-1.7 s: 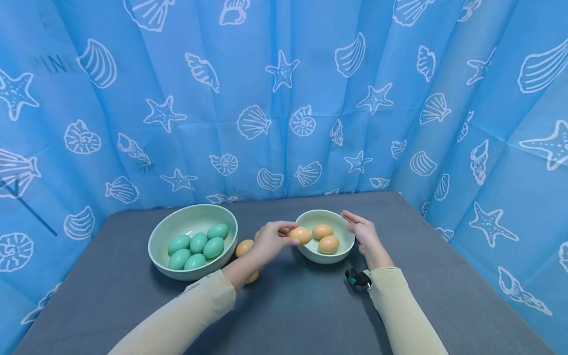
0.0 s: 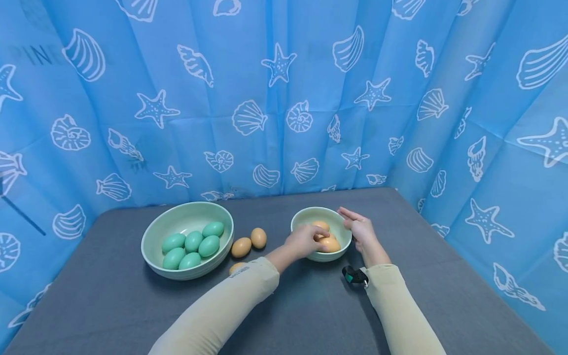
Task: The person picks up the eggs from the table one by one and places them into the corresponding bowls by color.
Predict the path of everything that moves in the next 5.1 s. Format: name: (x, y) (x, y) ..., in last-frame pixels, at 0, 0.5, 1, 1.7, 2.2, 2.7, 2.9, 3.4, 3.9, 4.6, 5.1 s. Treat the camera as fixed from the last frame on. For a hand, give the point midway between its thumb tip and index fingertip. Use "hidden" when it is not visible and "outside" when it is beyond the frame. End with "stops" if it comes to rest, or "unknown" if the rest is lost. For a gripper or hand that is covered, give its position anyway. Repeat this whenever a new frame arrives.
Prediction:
left hand: (336, 243) (336, 244) (333, 244) (313, 233) (295, 235) (276, 243) (270, 245) (260, 260) (256, 271) (253, 274) (257, 274)

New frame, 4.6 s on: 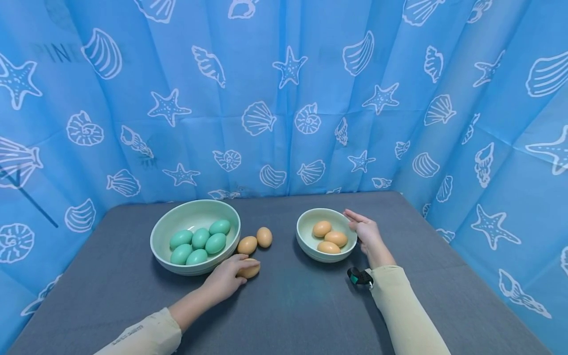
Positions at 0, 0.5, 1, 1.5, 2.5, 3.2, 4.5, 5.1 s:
brown egg: (248, 268) (254, 270) (261, 267) (273, 259) (297, 245) (310, 231) (322, 237) (319, 240)
left hand: (259, 272) (263, 273) (272, 268) (283, 260) (308, 244) (322, 230) (331, 237) (329, 234)

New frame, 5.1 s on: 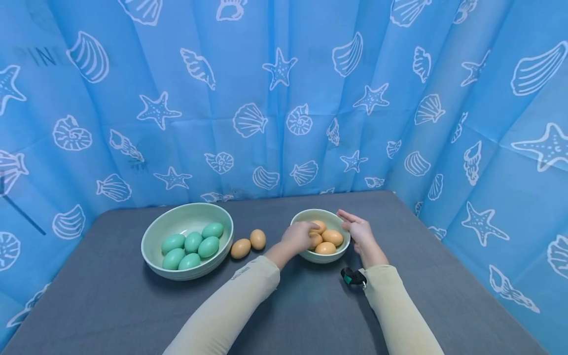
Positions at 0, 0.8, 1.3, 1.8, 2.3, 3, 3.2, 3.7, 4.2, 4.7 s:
brown egg: (257, 240) (257, 240) (257, 240) (257, 240) (260, 241) (260, 241) (260, 241) (261, 241) (263, 239) (271, 234)
left hand: (323, 235) (308, 236) (289, 240) (274, 240) (270, 242) (271, 243) (271, 242) (273, 242) (275, 240) (284, 236)

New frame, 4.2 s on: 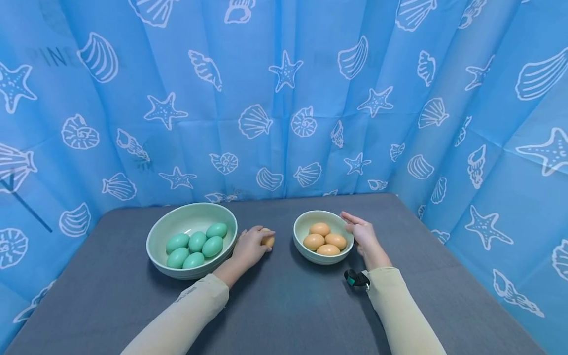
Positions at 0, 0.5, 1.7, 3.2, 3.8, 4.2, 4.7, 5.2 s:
brown egg: (267, 240) (275, 235) (310, 233) (322, 235) stops
left hand: (279, 241) (288, 236) (323, 238) (330, 236) (305, 238) (287, 247) (272, 258) (261, 263)

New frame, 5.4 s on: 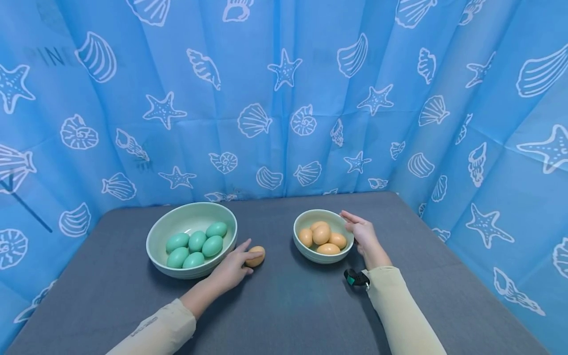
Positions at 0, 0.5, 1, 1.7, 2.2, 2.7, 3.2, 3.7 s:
brown egg: (255, 256) (255, 256) (256, 255) (266, 250) (281, 243) (302, 239) (313, 238) (316, 240)
left hand: (263, 263) (264, 261) (264, 260) (276, 253) (290, 247) (308, 243) (321, 243) (324, 246)

